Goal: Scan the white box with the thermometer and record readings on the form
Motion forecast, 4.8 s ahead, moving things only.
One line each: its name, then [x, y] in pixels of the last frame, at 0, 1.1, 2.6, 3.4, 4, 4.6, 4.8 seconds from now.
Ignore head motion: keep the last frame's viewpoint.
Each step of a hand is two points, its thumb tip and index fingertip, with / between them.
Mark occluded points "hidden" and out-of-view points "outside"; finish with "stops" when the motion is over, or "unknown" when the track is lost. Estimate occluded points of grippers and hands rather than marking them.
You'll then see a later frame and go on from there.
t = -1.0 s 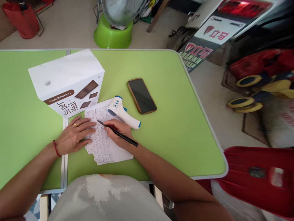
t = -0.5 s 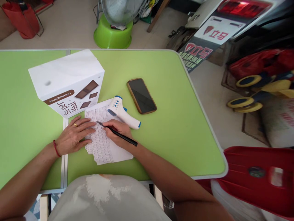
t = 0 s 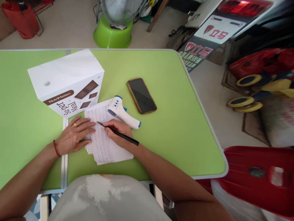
white NutriMotion box: [68, 83] [68, 83] [68, 83] [72, 91] [85, 100] stops
white and blue infrared thermometer: [122, 113] [122, 113] [122, 113] [118, 114] [104, 130] stops
black pen: [119, 133] [119, 133] [108, 136] [113, 136] stops
left hand: [92, 141]/[95, 132] [92, 141]/[95, 132] [66, 122]/[51, 116] [69, 116]/[47, 98] [75, 120]/[63, 105] stops
right hand: [107, 128]/[102, 127] [108, 126]/[104, 126] [108, 130]/[100, 127] [117, 125]/[120, 111] [100, 146]/[102, 142] stops

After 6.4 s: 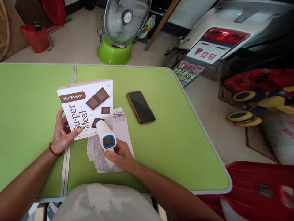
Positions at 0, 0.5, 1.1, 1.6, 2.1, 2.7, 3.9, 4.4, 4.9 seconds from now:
white NutriMotion box: [87, 109] [86, 107] [68, 96] [72, 93] stops
white and blue infrared thermometer: [107, 137] [105, 135] [118, 119] [119, 119] [122, 121] stops
black pen: [114, 144] [114, 144] [114, 144] [114, 144] [114, 144] [122, 143] [120, 137] stops
left hand: [81, 128]/[68, 109] [80, 127]/[68, 108] [75, 121]/[58, 105] [74, 119]/[55, 102] [95, 151]/[100, 133] [96, 156]/[98, 137] unknown
right hand: [102, 152]/[102, 149] [102, 152]/[101, 143] [116, 128]/[120, 118] [118, 125]/[123, 115] [112, 136]/[105, 131] [110, 137]/[105, 134] [107, 132]/[104, 133] stops

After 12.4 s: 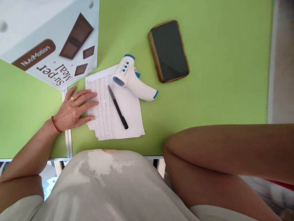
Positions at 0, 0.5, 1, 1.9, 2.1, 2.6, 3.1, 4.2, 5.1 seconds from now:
white NutriMotion box: [53, 40] [53, 40] [53, 40] [54, 48] [68, 56] [69, 57] [67, 56] [26, 31] [44, 38]
white and blue infrared thermometer: [132, 79] [132, 79] [132, 79] [120, 95] [101, 102] [99, 102] [99, 101] [119, 84] [131, 80]
left hand: [95, 117]/[96, 103] [95, 119]/[99, 104] [69, 106]/[37, 96] [61, 92]/[37, 69] [68, 93]/[47, 71] [70, 95]/[47, 71] [69, 95]/[47, 70] [65, 91]/[28, 67] [73, 95]/[32, 67]

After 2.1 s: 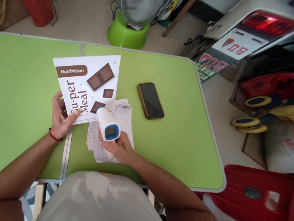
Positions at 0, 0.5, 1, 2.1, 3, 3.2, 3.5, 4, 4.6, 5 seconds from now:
white NutriMotion box: [88, 88] [89, 89] [89, 89] [74, 74] [79, 77] stops
white and blue infrared thermometer: [107, 126] [105, 126] [105, 125] [120, 114] [130, 113] stops
black pen: [117, 133] [117, 133] [117, 133] [117, 133] [117, 133] [115, 125] [118, 130] [126, 134] [125, 132] [126, 132]
left hand: [80, 113]/[67, 93] [81, 115]/[68, 93] [81, 115]/[68, 93] [80, 112]/[59, 90] [83, 115]/[56, 88] [82, 120]/[50, 98] [91, 130]/[95, 123] [93, 133]/[102, 130] stops
right hand: [100, 143]/[101, 139] [98, 140]/[99, 137] [97, 140]/[100, 136] [119, 124]/[119, 114] [116, 124]/[118, 118] [115, 126]/[112, 122] [117, 128]/[114, 118] [114, 126]/[113, 123] [111, 124]/[110, 123] [112, 124]/[110, 123]

